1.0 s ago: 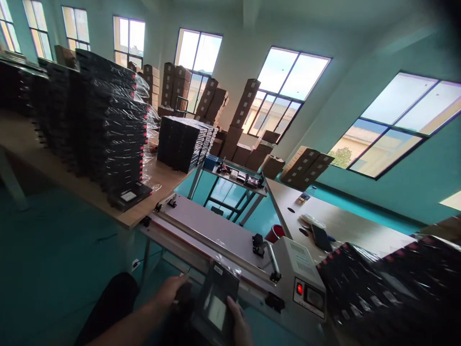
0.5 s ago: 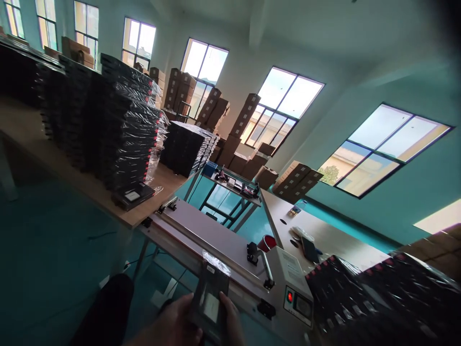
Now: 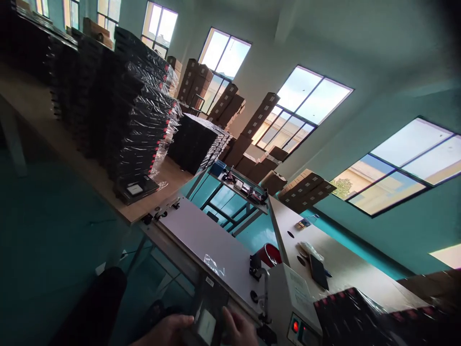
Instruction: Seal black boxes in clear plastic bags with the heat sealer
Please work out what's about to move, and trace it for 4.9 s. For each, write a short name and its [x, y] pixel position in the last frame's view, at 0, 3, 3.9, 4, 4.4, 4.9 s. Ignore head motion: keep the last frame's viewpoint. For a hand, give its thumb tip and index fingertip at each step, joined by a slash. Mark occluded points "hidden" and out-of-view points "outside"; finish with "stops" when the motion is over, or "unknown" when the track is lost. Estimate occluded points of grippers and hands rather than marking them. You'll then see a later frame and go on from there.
black box in clear plastic bag: [137, 189] hidden outside outside outside outside
heat sealer press bar: [206, 268] [215, 261] stops
right hand: [225, 303]/[224, 312] [317, 310]/[315, 292] outside/[177, 331] outside/[180, 331] [217, 313]/[212, 305] [192, 338]/[193, 315]

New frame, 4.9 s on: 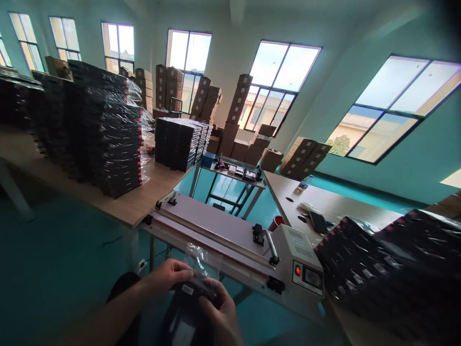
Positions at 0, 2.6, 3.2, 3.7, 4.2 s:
black box in clear plastic bag: [188, 317] [200, 291] [206, 284] [212, 278] [212, 279]
left hand: [194, 262]/[196, 268] [186, 252]/[193, 269] [189, 240]/[192, 251] [190, 263]/[195, 285] [201, 274]/[205, 285]
right hand: [201, 295]/[203, 281] [208, 279]/[203, 279] unknown

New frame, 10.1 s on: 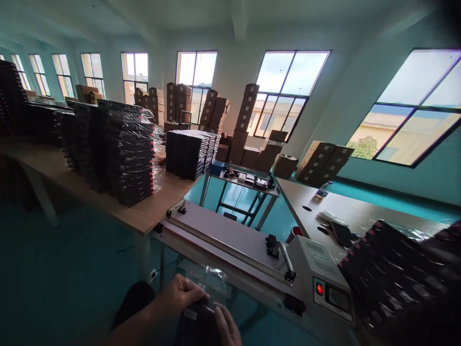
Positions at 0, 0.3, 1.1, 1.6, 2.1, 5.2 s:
black box in clear plastic bag: [197, 327] [195, 322] [196, 325] [197, 326] [199, 318] [225, 290]
heat sealer press bar: [226, 250] [226, 250] [226, 250] [226, 250] [226, 250] [218, 257]
left hand: [209, 294]/[209, 306] [205, 280]/[205, 291] [202, 276]/[202, 285] [202, 278]/[203, 288] [199, 266]/[201, 267] [215, 303]/[223, 307]
right hand: [215, 302]/[212, 302] [220, 288]/[223, 274] [232, 287]/[228, 287] [234, 281]/[234, 272] [213, 305]/[216, 282] [244, 276]/[245, 284]

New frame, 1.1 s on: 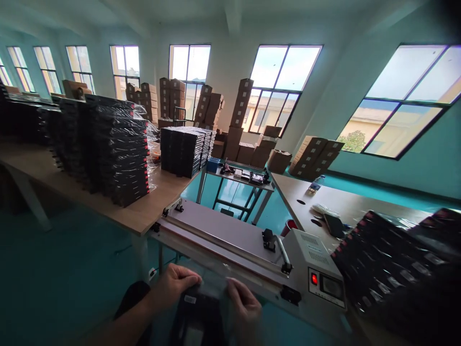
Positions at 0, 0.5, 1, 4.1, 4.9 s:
black box in clear plastic bag: [197, 323] [197, 323] [199, 315] [224, 286] [226, 296]
heat sealer press bar: [223, 245] [223, 245] [223, 245] [208, 247] [208, 251]
left hand: [201, 274]/[202, 283] [202, 276]/[202, 285] [198, 264]/[200, 264] [215, 299]/[223, 303] [219, 299]/[217, 304]
right hand: [231, 283]/[227, 282] [233, 277]/[233, 267] [213, 302]/[215, 278] [242, 271]/[244, 279] [274, 269]/[276, 276]

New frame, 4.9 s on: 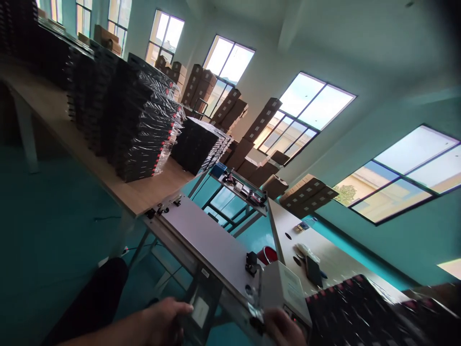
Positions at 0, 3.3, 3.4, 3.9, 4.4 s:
black box in clear plastic bag: hidden [181, 132] [183, 197] [178, 312] [177, 340]
heat sealer press bar: [205, 261] [216, 255] stops
left hand: [194, 305]/[190, 309] [164, 154]/[175, 142] [166, 212]/[174, 200] [189, 281]/[188, 284] [200, 307]/[189, 325]

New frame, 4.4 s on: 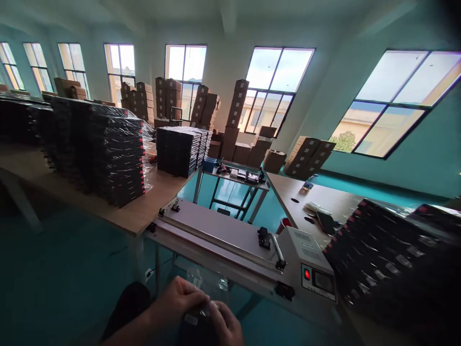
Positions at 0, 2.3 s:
black box in clear plastic bag: [197, 329] [219, 291]

